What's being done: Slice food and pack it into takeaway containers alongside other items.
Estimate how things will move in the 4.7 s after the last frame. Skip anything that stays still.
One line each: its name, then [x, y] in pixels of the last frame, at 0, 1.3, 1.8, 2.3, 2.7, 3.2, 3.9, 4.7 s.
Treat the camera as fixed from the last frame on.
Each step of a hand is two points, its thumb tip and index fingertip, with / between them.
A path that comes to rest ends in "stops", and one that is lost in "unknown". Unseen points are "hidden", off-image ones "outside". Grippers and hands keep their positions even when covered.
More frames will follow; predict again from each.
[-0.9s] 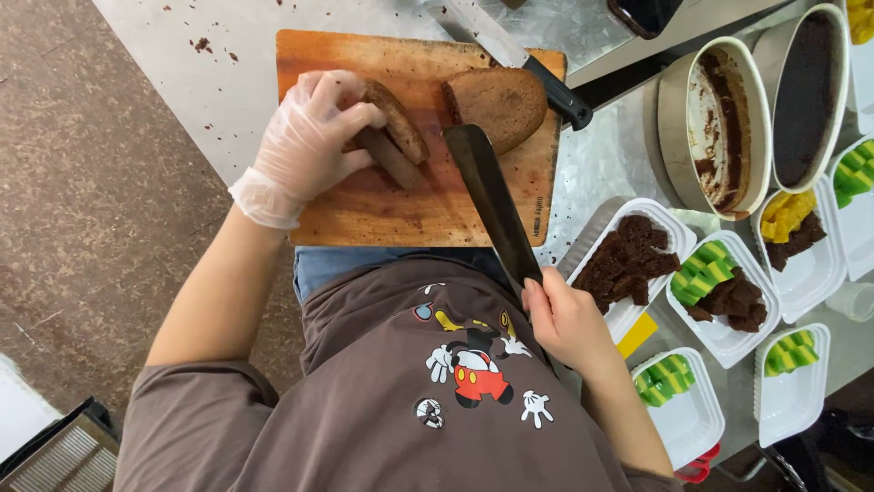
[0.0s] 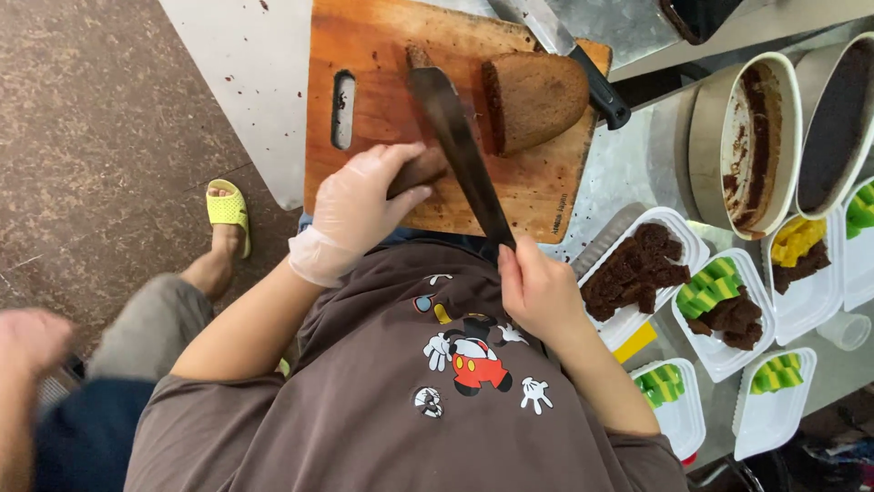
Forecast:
long dark-bladed knife: [468, 167] [395, 115] [395, 157] [393, 148] [382, 175] [401, 187] [572, 203] outside
chocolate cake slice: [414, 171] [387, 156] [374, 155] [377, 158] [377, 160] [384, 154] [398, 146] [824, 402]
left hand: [422, 197]/[410, 149] [386, 151]/[385, 137] [359, 160]/[359, 142] [356, 164]/[353, 147] [351, 173]/[349, 156] [358, 179]/[351, 150] [415, 167]/[395, 138] [811, 432]/[829, 394]
right hand: [503, 253]/[508, 248] [427, 209]/[437, 195] [439, 244]/[449, 240] [438, 230]/[447, 223] [435, 254]/[443, 246] [448, 257]/[457, 252] [567, 304]/[576, 303] outside

